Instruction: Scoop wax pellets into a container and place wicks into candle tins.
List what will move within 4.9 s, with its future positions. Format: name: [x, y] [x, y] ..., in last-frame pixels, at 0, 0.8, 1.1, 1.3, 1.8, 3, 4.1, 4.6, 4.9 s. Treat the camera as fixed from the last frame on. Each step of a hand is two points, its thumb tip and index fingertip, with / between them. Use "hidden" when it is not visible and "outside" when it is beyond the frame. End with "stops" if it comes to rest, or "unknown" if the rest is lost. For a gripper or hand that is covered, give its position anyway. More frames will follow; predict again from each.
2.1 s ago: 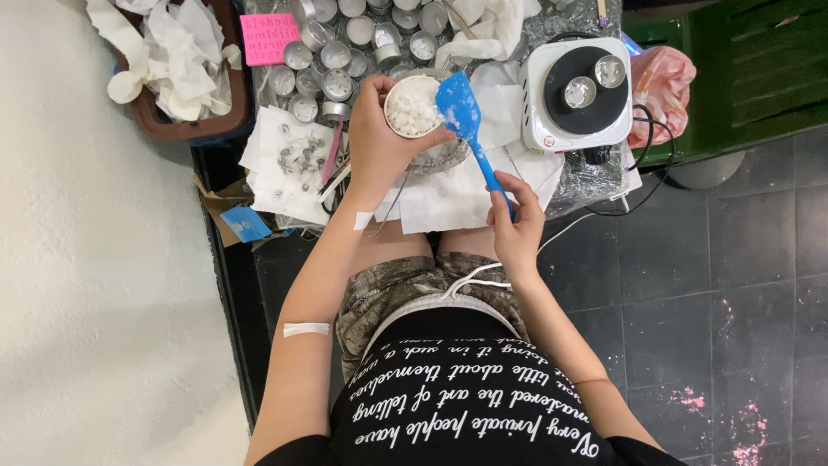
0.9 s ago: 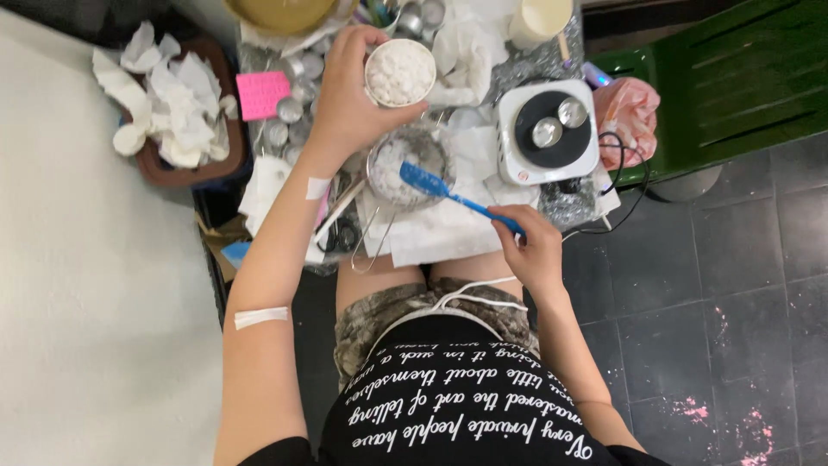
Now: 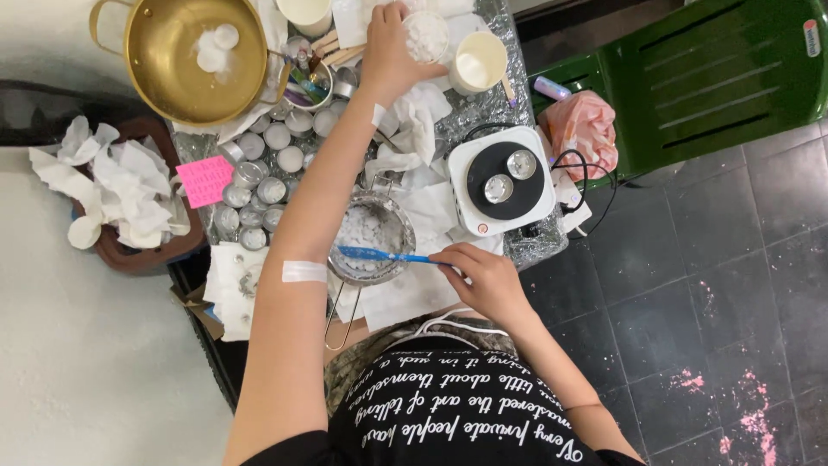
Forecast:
blue spatula: [395, 256] [371, 261] [322, 257] [303, 264] [294, 265] [300, 268] [303, 266] [297, 268] [291, 263]
left hand: [438, 68]/[404, 8] [372, 265]/[366, 253] [333, 262]/[323, 256] [313, 265]/[300, 258] [305, 266]/[293, 261] [310, 267]/[299, 264] [314, 265]/[303, 260] [310, 265]/[296, 264] [306, 261]/[293, 261]
right hand: [441, 270]/[434, 260] [367, 275]/[358, 249] [417, 269]/[419, 246] [415, 266]/[416, 256] [365, 233]/[345, 224] [369, 237]/[347, 229] [422, 273]/[427, 242] [411, 266]/[424, 236] [421, 258]/[402, 232]

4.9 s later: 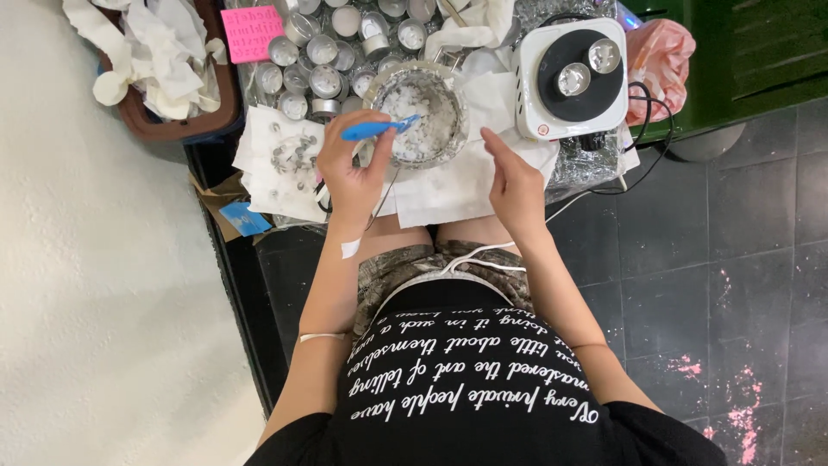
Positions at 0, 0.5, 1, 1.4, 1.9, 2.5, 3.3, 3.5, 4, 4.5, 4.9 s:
blue spatula: [379, 128] [390, 122] [383, 123] [385, 123] [386, 121] [387, 121] [386, 119] [381, 121] [351, 123] [345, 125] [364, 139]
left hand: [393, 131]/[383, 124] [407, 127]/[400, 118] [394, 126]/[388, 127] [396, 125]/[390, 127] [395, 124]/[389, 122] [397, 124]/[391, 126] [395, 124]/[389, 123] [394, 124]/[387, 126] [365, 124]/[358, 120] [359, 124]/[348, 116] [377, 137]/[367, 133]
right hand: [495, 163]/[487, 127] [495, 155]/[492, 123] [449, 180]/[464, 146] [481, 198]/[497, 165] [468, 171]/[477, 158] [471, 129]/[467, 113] [476, 150]/[481, 148] [482, 119]/[480, 111] [468, 191]/[481, 160] [472, 190]/[469, 169] [450, 142]/[463, 119]

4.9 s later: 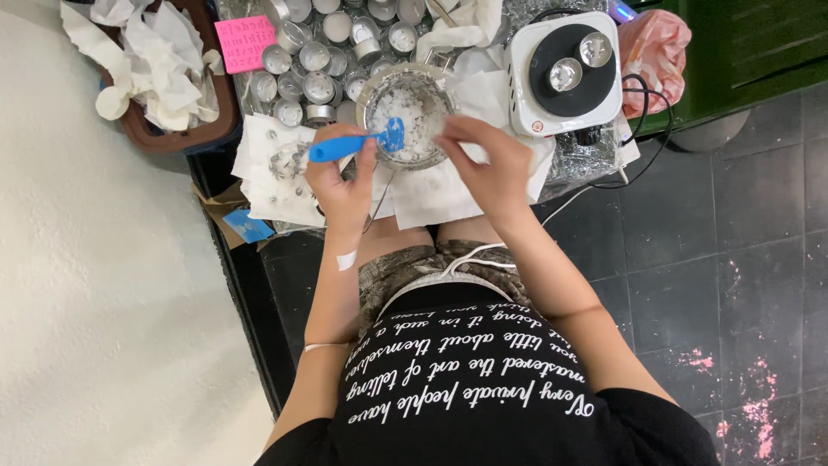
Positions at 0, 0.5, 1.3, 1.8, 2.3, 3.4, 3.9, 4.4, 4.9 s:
blue spatula: [357, 142] [373, 152] [383, 157] [400, 168] [493, 149] [330, 53] [269, 14] [269, 14] outside
metal strainer with wax residue: [408, 115] [408, 115] [408, 115] [408, 115] [408, 122] [270, 78] [229, 56] [201, 43] [43, 16]
left hand: [369, 140]/[358, 136] [384, 148]/[369, 142] [399, 156]/[392, 148] [408, 170]/[404, 155] [402, 184]/[370, 153] [313, 186]/[295, 202] [285, 159]/[266, 178] [270, 151]/[251, 171] [170, 138]/[161, 163]
right hand: [441, 141]/[453, 118] [446, 148]/[429, 105] [464, 164]/[459, 133] [457, 179]/[467, 135] [540, 159]/[544, 147] outside outside outside outside

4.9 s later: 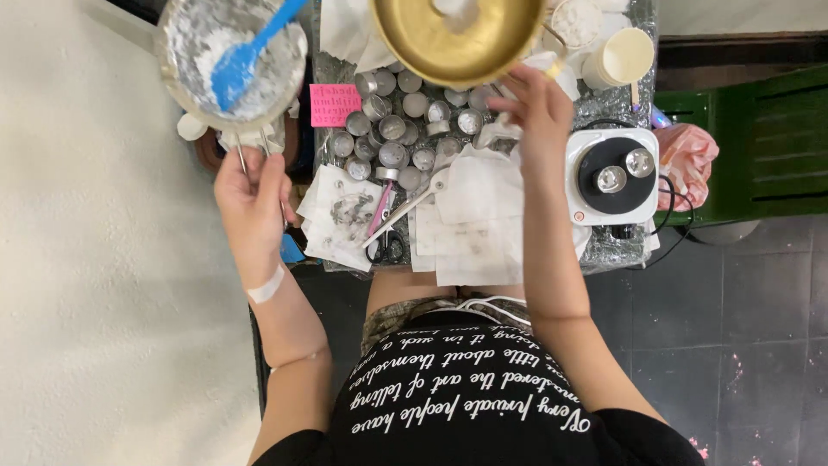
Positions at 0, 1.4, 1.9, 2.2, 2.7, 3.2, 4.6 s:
gold two-handled pot: [455, 28] [472, 201] [472, 200] [474, 202] [473, 201] [476, 202] [633, 160]
white plastic spoon: [406, 207] [406, 207] [406, 207] [406, 207] [406, 207] [408, 196] [354, 170]
left hand: [278, 155]/[264, 172] [391, 205]/[385, 196] [384, 202]/[377, 201] [384, 200]/[378, 204] [390, 213]/[384, 208] [382, 222]/[377, 212] [335, 228]/[332, 223]
right hand: [538, 75]/[513, 69] [541, 234]/[548, 229] [539, 227]/[546, 226] [536, 231]/[542, 229] [537, 231]/[542, 230] [535, 230]/[540, 228] [741, 219]/[693, 207]

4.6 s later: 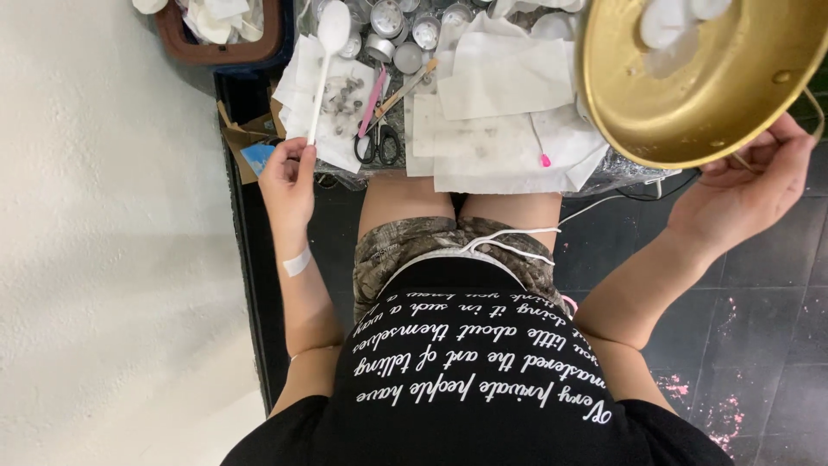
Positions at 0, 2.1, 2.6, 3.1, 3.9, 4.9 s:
gold two-handled pot: [699, 62] [635, 119] [474, 120] [493, 125] stops
white plastic spoon: [323, 70] [390, 70] stops
metal tweezers: hidden hidden [392, 77] [544, 199] [660, 105] [569, 125]
small aluminium candle tin: [661, 64] [661, 64] [661, 64] [661, 64] [661, 64] [554, 113]
right hand: [816, 145]/[756, 128] [735, 208]/[695, 185] [560, 163]/[537, 153] [554, 208]/[557, 192] [674, 111]/[680, 109] [584, 122]/[590, 117]

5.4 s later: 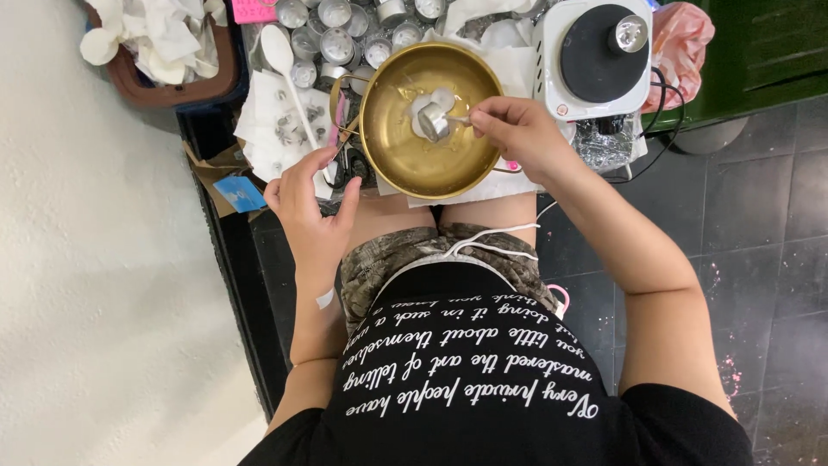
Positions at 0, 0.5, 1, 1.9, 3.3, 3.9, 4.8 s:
metal tweezers: [459, 120] [469, 116] [476, 114] [442, 120] [629, 63] [632, 69] [472, 136]
small aluminium candle tin: [433, 122] [440, 114] [448, 113] [416, 119] [429, 3] stops
small aluminium candle tin: [630, 34] [630, 34] [630, 34] [630, 34] [630, 34] [632, 49] [451, 129]
left hand: [362, 179]/[330, 153] [360, 177]/[330, 152] [359, 175]/[337, 155] [356, 175]/[338, 156] [377, 174]/[364, 156] stops
right hand: [478, 115]/[472, 122] [483, 113]/[478, 127] [490, 111]/[488, 130] [460, 117]/[455, 128] [647, 70]/[656, 69] [649, 78]/[655, 74] [493, 131]/[496, 125]

